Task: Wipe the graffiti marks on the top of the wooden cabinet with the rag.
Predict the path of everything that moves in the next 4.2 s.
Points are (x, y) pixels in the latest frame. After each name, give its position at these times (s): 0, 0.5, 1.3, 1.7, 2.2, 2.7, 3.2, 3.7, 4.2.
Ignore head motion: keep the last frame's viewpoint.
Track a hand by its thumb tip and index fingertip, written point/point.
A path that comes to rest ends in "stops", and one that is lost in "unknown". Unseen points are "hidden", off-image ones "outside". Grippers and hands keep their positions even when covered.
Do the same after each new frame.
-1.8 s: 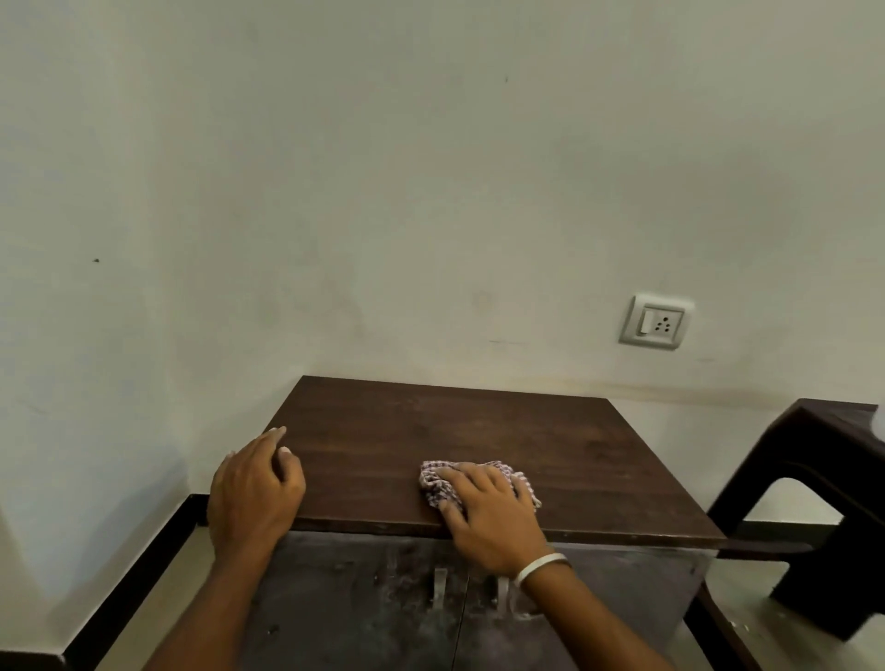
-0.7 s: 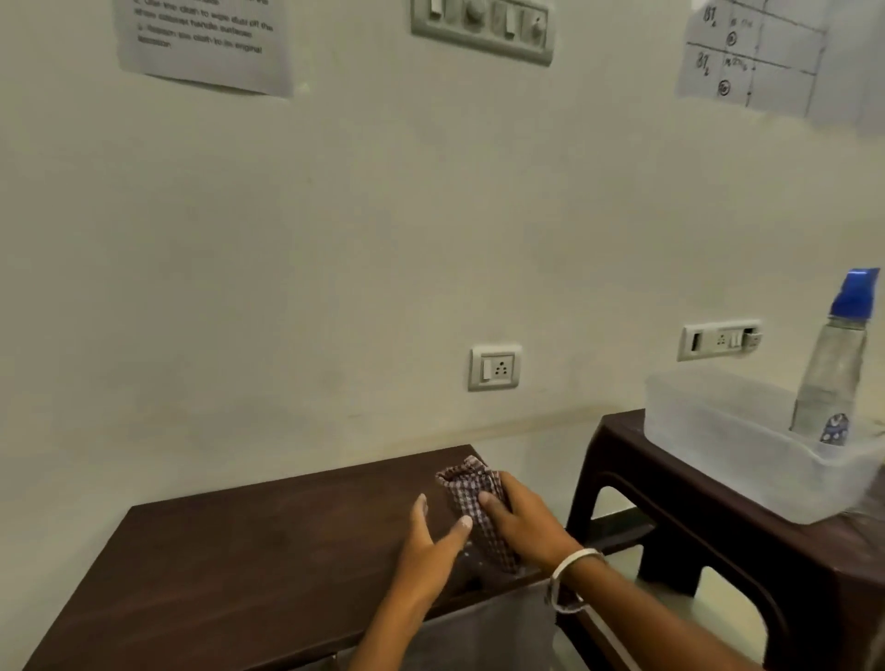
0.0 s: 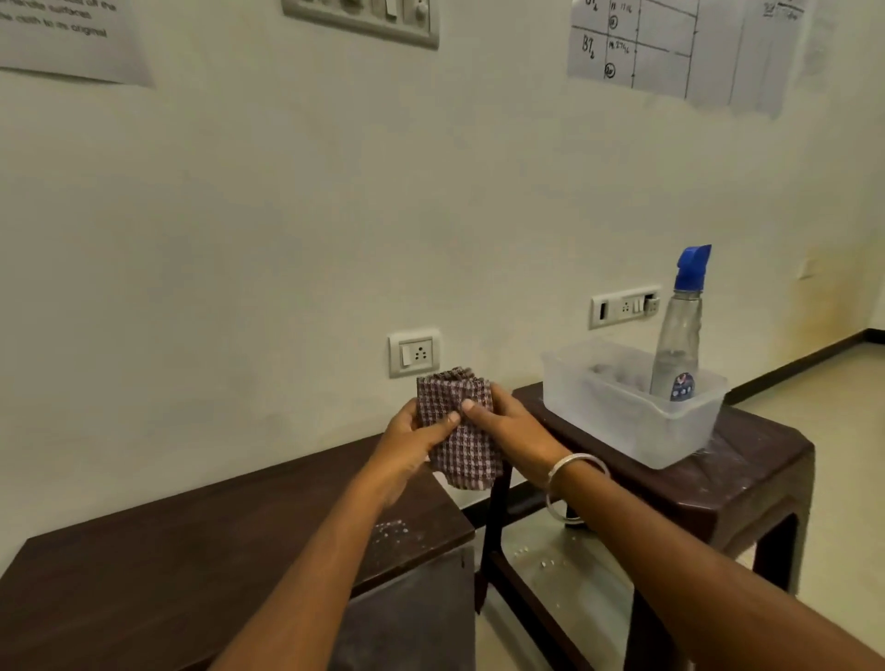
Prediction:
checkered rag: (460, 430) (419, 501) (388, 507) (371, 523) (136, 644) (136, 574) (294, 509) (144, 636) outside
left hand: (458, 413)/(449, 402) (294, 538)/(280, 513) (232, 556)/(222, 529) (182, 576)/(173, 551) (5, 597)/(0, 575) outside/(21, 570) (167, 573)/(170, 563) outside outside
right hand: (461, 401)/(459, 390) (409, 500)/(412, 483) (379, 514)/(381, 493) (346, 535)/(353, 510) outside/(80, 651) (134, 573)/(132, 551) (294, 517)/(296, 501) (91, 660)/(79, 639) outside

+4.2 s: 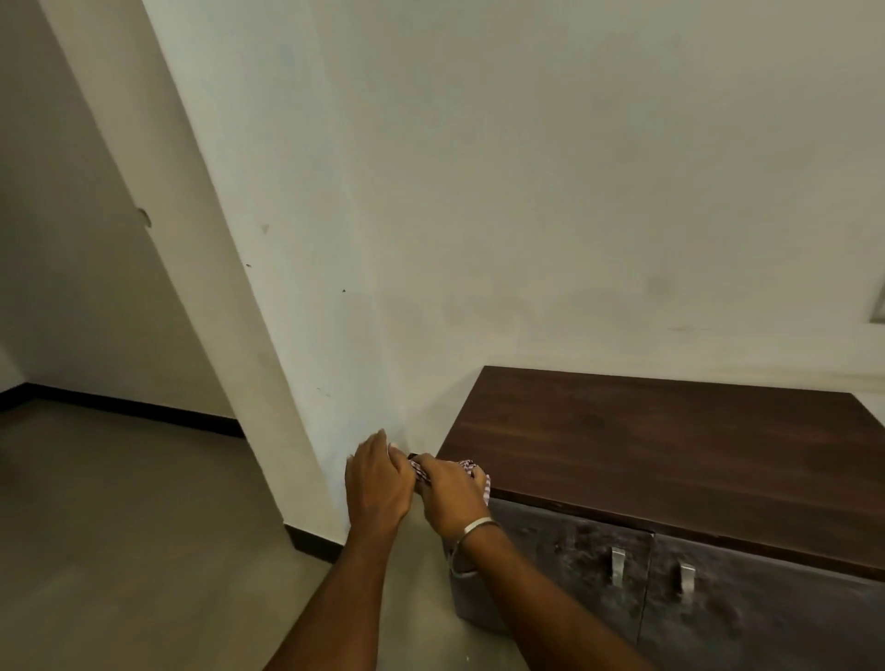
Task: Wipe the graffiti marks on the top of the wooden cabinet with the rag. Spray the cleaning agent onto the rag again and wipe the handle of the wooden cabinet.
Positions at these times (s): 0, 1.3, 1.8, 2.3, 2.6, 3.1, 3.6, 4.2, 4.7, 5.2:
checkered rag: (449, 470) (436, 470) (601, 454) outside outside outside outside outside outside outside
left hand: (390, 447)/(380, 429) (382, 443)/(386, 444) (538, 411)/(567, 429) outside outside outside outside outside outside outside
right hand: (421, 470)/(411, 464) (435, 464)/(434, 453) (613, 416)/(596, 416) outside outside unknown

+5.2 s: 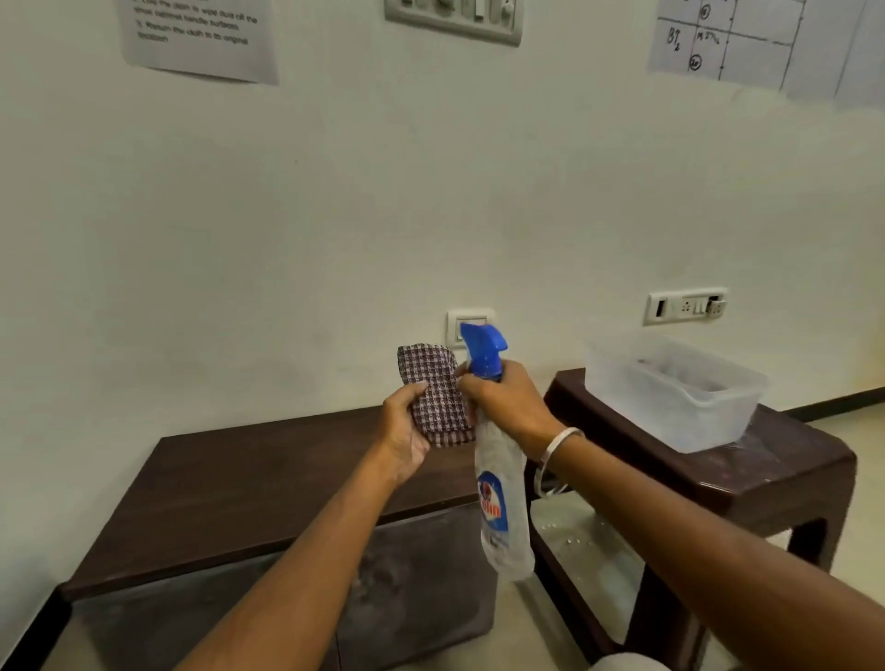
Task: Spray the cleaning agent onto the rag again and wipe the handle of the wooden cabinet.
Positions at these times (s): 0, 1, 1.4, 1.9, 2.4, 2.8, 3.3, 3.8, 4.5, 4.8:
checkered rag: (437, 394) (391, 413) (390, 415) (399, 414) (477, 397) (561, 371) (585, 403) (560, 415) (510, 430) (436, 468)
clear spray bottle with blue nozzle: (499, 461) (461, 546) (476, 547) (497, 560) (554, 470) (669, 319) (742, 297) (715, 333) (721, 325) (721, 325)
left hand: (430, 384)/(449, 380) (376, 399)/(408, 402) (368, 398)/(397, 397) (372, 398)/(399, 399) (483, 397)/(477, 385) (564, 369)/(561, 357) (588, 399)/(586, 388) (561, 412)/(558, 403) (513, 422)/(511, 415) (439, 451)/(427, 435)
right hand: (458, 384)/(460, 389) (405, 472)/(412, 474) (419, 475)/(424, 476) (447, 488)/(453, 490) (517, 387)/(521, 380) (660, 220)/(671, 236) (747, 207)/(766, 216) (699, 269)/(724, 279) (655, 311)/(698, 280) (467, 409)/(475, 381)

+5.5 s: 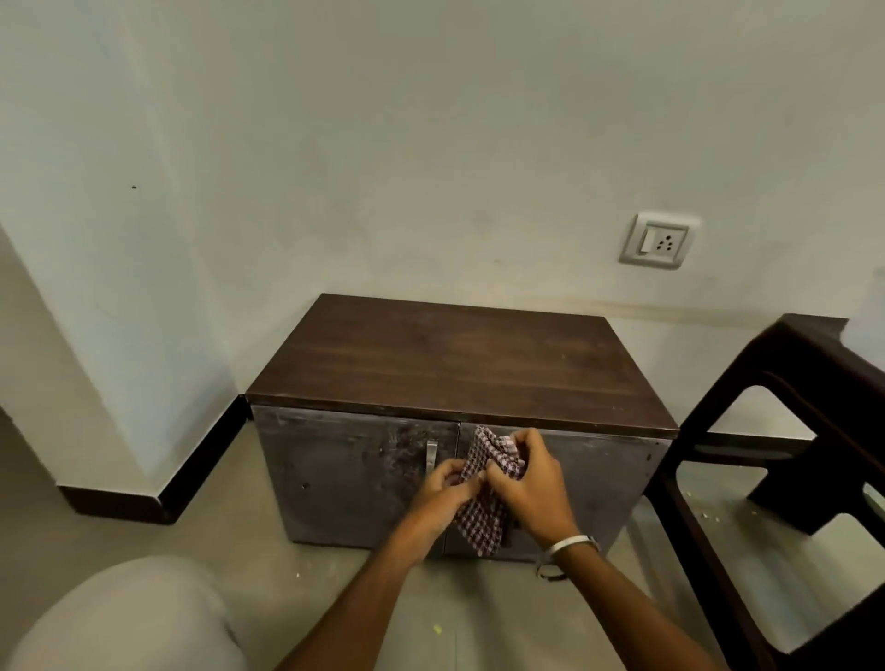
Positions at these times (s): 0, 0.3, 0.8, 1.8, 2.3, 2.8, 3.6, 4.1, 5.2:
checkered rag: (487, 487) (491, 471) (472, 489) (473, 496) (475, 499) (473, 520) (477, 510) (476, 518) (464, 525)
left hand: (491, 476)/(483, 467) (480, 475)/(494, 473) (470, 455)/(465, 467) (476, 453)/(473, 465) (476, 455)/(471, 463) (470, 475)/(471, 479) (465, 470)/(477, 478) (466, 474)/(463, 480) (463, 477)/(450, 493)
right hand: (488, 467)/(502, 452) (478, 471)/(492, 459) (485, 461)/(492, 454) (491, 455)/(489, 453) (491, 452)/(490, 452) (488, 477)/(483, 471) (497, 468)/(497, 466) (495, 474)/(493, 473) (475, 487)/(485, 484)

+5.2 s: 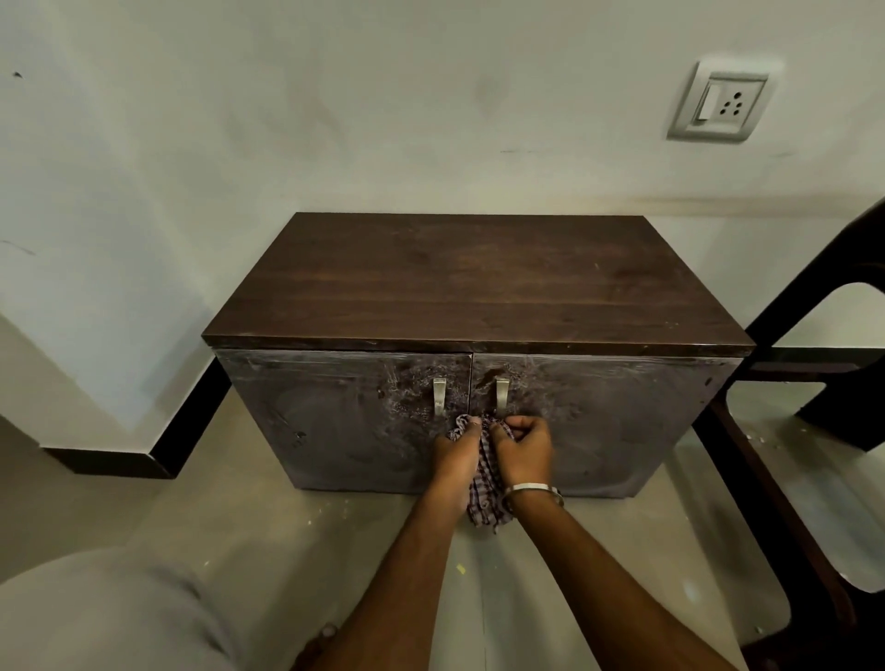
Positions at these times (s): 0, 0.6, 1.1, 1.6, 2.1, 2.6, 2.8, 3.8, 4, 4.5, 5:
checkered rag: (484, 469) (446, 466) (430, 432) (427, 462) (432, 459) (435, 466) (433, 466) (433, 439) (435, 441) (434, 459) (440, 466)
left hand: (480, 416)/(466, 434) (443, 421)/(445, 429) (435, 379)/(418, 393) (423, 411)/(419, 420) (425, 411)/(423, 419) (425, 418)/(417, 428) (422, 419)/(398, 427) (422, 396)/(428, 402) (425, 397)/(438, 406) (424, 410)/(445, 420) (430, 422)/(436, 430)
right hand: (494, 426)/(507, 422) (463, 417)/(475, 416) (451, 376)/(457, 385) (442, 411)/(447, 413) (443, 406)/(448, 407) (445, 421)/(448, 414) (450, 423)/(459, 417) (458, 390)/(465, 388) (461, 390)/(465, 391) (460, 404)/(459, 405) (457, 416)/(468, 414)

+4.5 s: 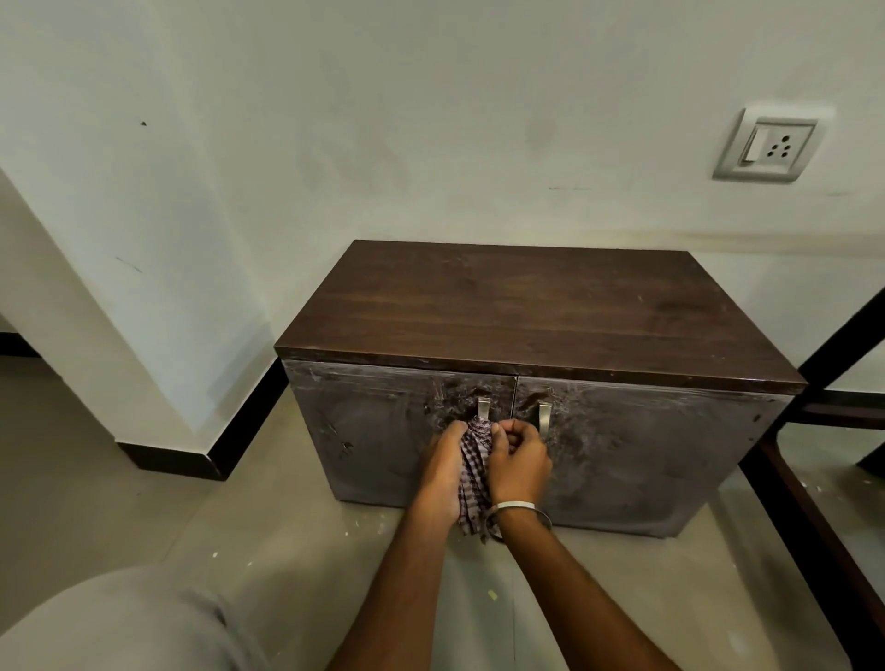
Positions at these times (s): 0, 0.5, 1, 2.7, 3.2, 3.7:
checkered rag: (474, 476) (480, 483) (517, 425) outside outside hidden
left hand: (466, 427)/(485, 439) (472, 439)/(477, 448) (527, 391)/(510, 392) outside outside outside
right hand: (502, 424)/(500, 425) (499, 435)/(509, 435) (518, 396)/(531, 399) outside outside outside

